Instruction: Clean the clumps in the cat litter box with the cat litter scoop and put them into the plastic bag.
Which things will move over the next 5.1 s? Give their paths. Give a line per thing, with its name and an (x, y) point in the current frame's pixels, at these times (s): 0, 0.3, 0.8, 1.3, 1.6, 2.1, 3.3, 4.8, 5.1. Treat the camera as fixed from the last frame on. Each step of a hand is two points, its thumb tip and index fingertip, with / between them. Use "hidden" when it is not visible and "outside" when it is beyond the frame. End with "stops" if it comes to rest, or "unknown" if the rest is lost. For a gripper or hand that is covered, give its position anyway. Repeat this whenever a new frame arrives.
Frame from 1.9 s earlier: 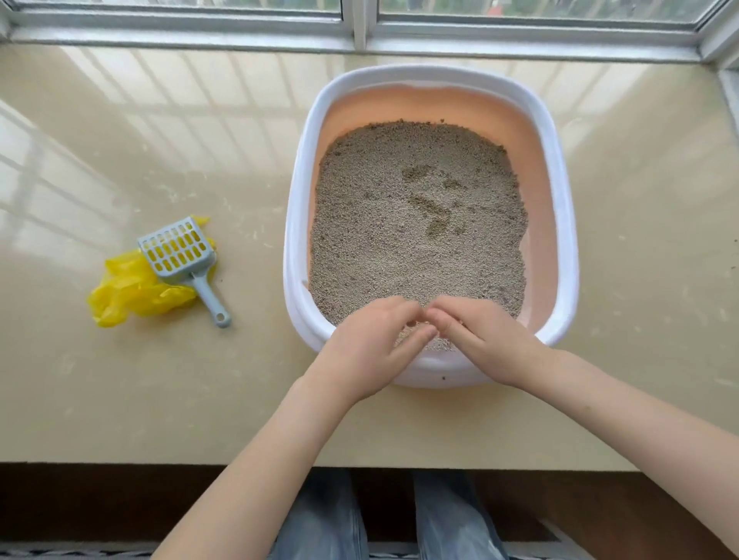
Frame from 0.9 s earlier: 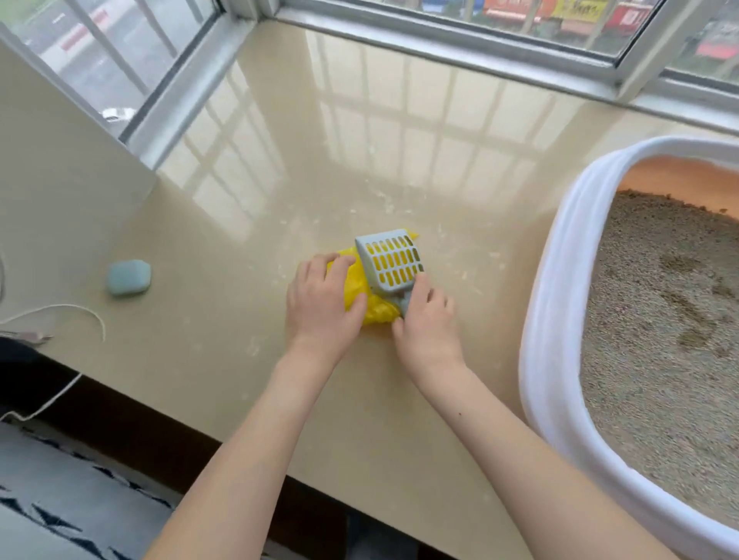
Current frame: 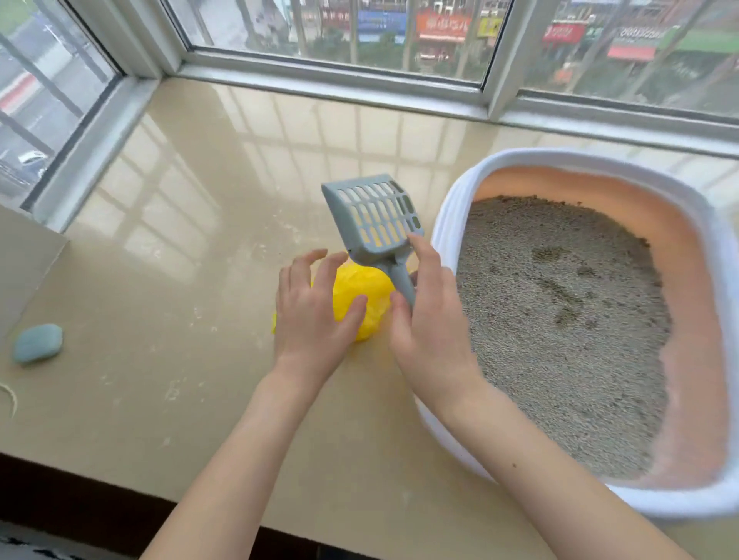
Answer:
gray-blue slotted litter scoop: (379, 231) (593, 238) (633, 333) (598, 291) (601, 243) (553, 237) (595, 344) (649, 295) (672, 377)
yellow plastic bag: (356, 298) (340, 299) stops
left hand: (360, 294)/(342, 260) (502, 276)/(502, 247) (510, 301)/(506, 282) (513, 299)/(508, 286) (512, 298)/(508, 288) (517, 292)/(510, 290) (509, 291)/(507, 292) (509, 283)/(509, 289) (507, 283)/(505, 291)
right hand: (397, 291)/(409, 233) (597, 303)/(611, 246) (650, 349)/(635, 311) (610, 311)/(600, 279) (616, 265)/(610, 229) (564, 264)/(556, 243) (605, 368)/(600, 333) (651, 323)/(646, 295) (695, 393)/(657, 349)

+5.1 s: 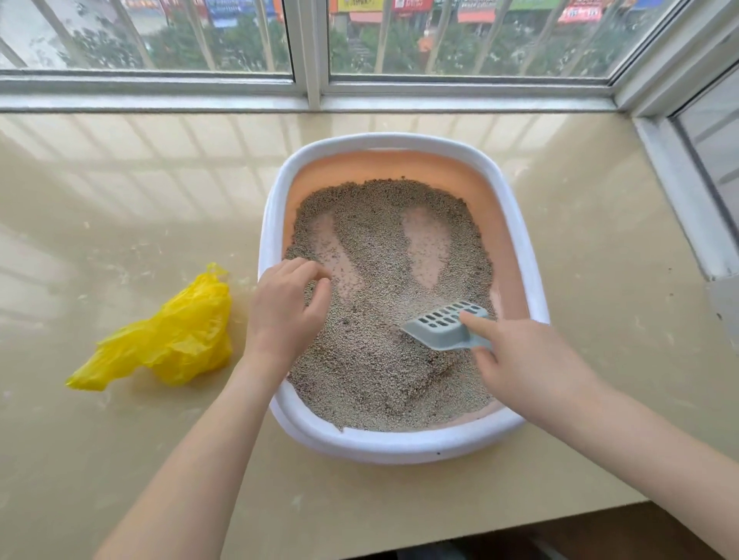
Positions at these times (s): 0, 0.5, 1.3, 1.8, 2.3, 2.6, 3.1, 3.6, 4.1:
gray-blue slotted litter scoop: (450, 328) (456, 373) (439, 327) (451, 345) (449, 354) (471, 367) stops
yellow plastic bag: (167, 335) (167, 335) (167, 335) (167, 335) (167, 335) (167, 335) (180, 339) (127, 351) (133, 493)
left hand: (323, 278)/(328, 284) (324, 279)/(330, 283) (327, 279)/(332, 283) (334, 286)/(336, 290) (338, 292)/(337, 295) (331, 288)/(335, 273) (186, 337)/(158, 314) (177, 389)/(179, 359) outside
right hand: (477, 333)/(452, 302) (479, 371)/(452, 343) (468, 336)/(450, 300) (498, 371)/(486, 345) (458, 357)/(469, 328) (374, 311)/(368, 284) (181, 333)/(171, 315) (178, 337)/(173, 335) (321, 367)/(327, 361)

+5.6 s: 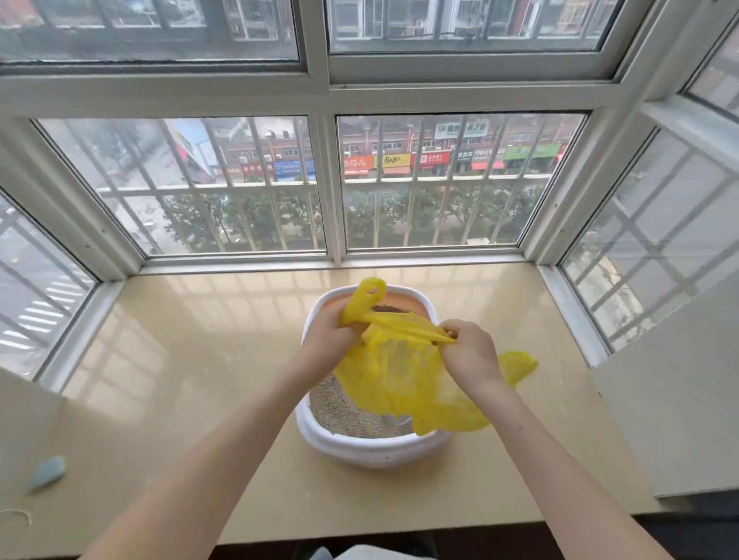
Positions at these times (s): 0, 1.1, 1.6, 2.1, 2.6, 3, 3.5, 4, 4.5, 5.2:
gray-blue slotted litter scoop: (422, 420) (422, 420) (422, 420) (422, 420) (422, 420) (422, 420) (422, 420) (422, 420) (422, 420) (403, 403)
yellow plastic bag: (404, 367) (379, 380) (367, 391) (363, 367) (366, 367) (382, 381) (359, 378) (349, 378) (344, 402) (314, 355)
left hand: (363, 323)/(376, 312) (398, 353)/(388, 324) (371, 362)/(363, 365) (326, 358)/(331, 349) (325, 348)/(334, 342) (361, 335)/(362, 333) (315, 356)/(313, 357) (309, 370)/(308, 371) (315, 375)/(321, 374) (303, 366)/(295, 368)
right hand: (443, 346)/(434, 352) (402, 319)/(398, 328) (378, 342)/(381, 356) (410, 357)/(402, 349) (414, 332)/(412, 326) (378, 339)/(384, 324) (413, 351)/(411, 358) (390, 356)/(377, 357) (377, 355)/(372, 360) (417, 403)/(413, 403)

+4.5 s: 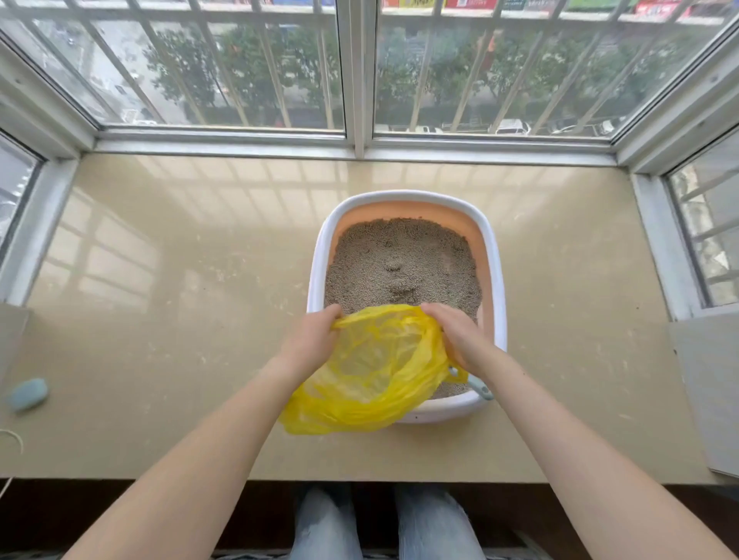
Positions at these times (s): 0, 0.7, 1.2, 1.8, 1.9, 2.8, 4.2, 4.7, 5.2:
gray-blue slotted litter scoop: (471, 381) (432, 345) (428, 347) (398, 311) (397, 307) (421, 310) (358, 288) (420, 295) (440, 284)
yellow plastic bag: (372, 367) (331, 297) (345, 296) (344, 276) (344, 276) (346, 280) (346, 277) (344, 286) (346, 286)
gray rounded litter clump: hidden (395, 333) (395, 333) (397, 296) (396, 292) (418, 302) (338, 293) (333, 300) (340, 298)
left hand: (332, 324)/(341, 323) (316, 310)/(306, 310) (316, 305)/(309, 299) (313, 288)/(306, 284) (315, 287)/(308, 283) (316, 287)/(311, 285) (319, 287)/(310, 279) (320, 287)/(312, 279) (332, 288)/(299, 272)
right hand: (419, 307)/(412, 312) (462, 365)/(455, 360) (452, 365)/(446, 371) (400, 329)/(392, 340) (400, 326)/(391, 335) (431, 334)/(422, 344) (383, 334)/(381, 326) (433, 319)/(425, 332) (462, 298)/(458, 310)

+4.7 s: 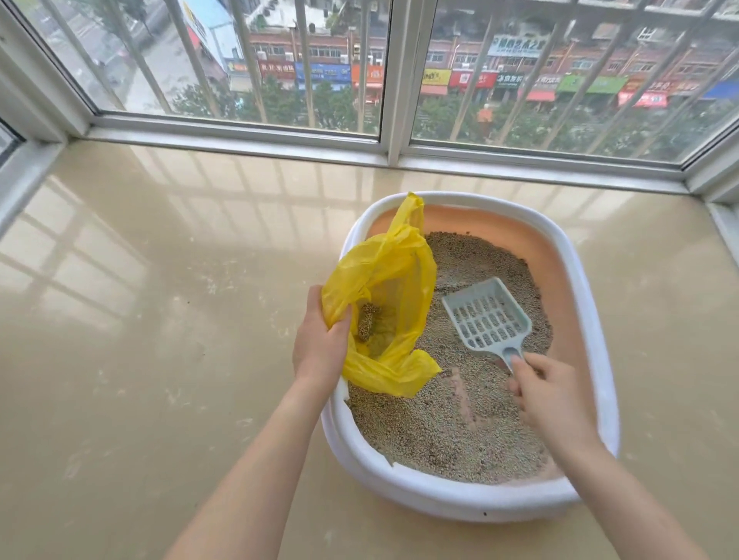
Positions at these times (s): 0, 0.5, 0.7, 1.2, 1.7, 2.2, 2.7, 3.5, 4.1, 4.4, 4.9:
gray-blue slotted litter scoop: (491, 321) (507, 311) (505, 304) (496, 391) (479, 407) stops
yellow plastic bag: (381, 303) (386, 302) (401, 300) (380, 327) (373, 324) (361, 287) (226, 304) (263, 314) (258, 312) (268, 331) (266, 314)
gray rounded litter clump: (366, 321) (377, 318) (374, 320) (367, 325) (370, 325) (379, 289) (241, 305) (261, 330) (272, 344) stops
left hand: (348, 302)/(337, 291) (365, 304)/(321, 278) (376, 303)/(357, 257) (401, 269)/(426, 253) (391, 269)/(397, 262) (346, 216)/(336, 222) (253, 229)/(244, 231) (251, 332)/(207, 299) (253, 356)/(265, 313) (248, 357)/(254, 296) (274, 377)/(266, 293)
right hand: (510, 357)/(498, 376) (541, 330)/(534, 347) (538, 319)/(534, 331) (527, 420)/(513, 426) (373, 359)/(392, 382) (427, 318)/(432, 326) (263, 327)/(244, 351) (248, 351)/(283, 319) (271, 336)/(278, 302) (268, 365)/(309, 319) (280, 286)/(298, 266)

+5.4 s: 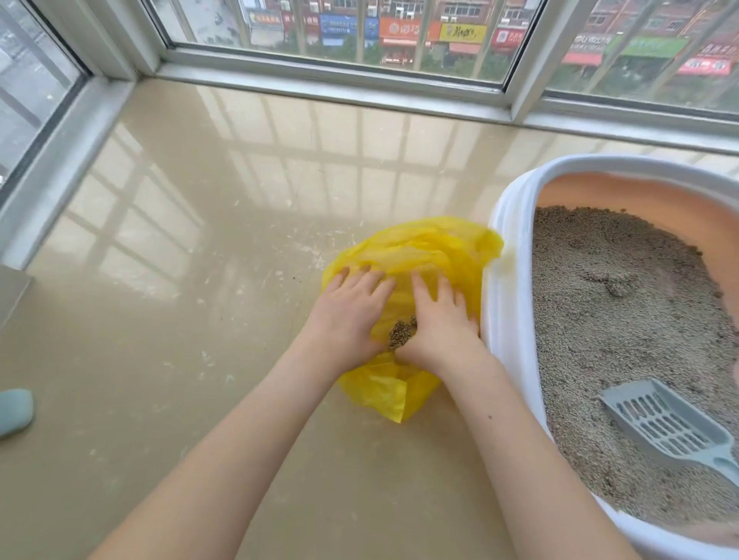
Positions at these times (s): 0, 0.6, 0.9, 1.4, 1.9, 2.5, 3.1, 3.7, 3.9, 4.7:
gray-blue slotted litter scoop: (676, 430) (676, 430) (673, 422) outside (626, 277) (620, 293) (665, 342) (673, 333) (662, 337) (534, 303)
gray oblong litter clump: (621, 285) (621, 285) (621, 285) (621, 285) (596, 272) (604, 280) (657, 318) (673, 309) (663, 307) (527, 265)
left hand: (388, 338)/(394, 274) (564, 303)/(574, 275) (634, 352)/(641, 324) (565, 310)/(573, 272) (567, 295)/(564, 263) (566, 303)/(578, 315) (573, 302)/(582, 318) (577, 301)/(581, 317) (587, 300)/(579, 319) (425, 288)/(434, 260)
right hand: (397, 347)/(420, 270) (578, 312)/(577, 265) (699, 442)/(732, 413) outside (667, 286)/(687, 297) (659, 327)/(663, 337) (697, 387)/(730, 401) (720, 380)/(728, 380) (705, 382)/(710, 380) (583, 350)/(584, 357)

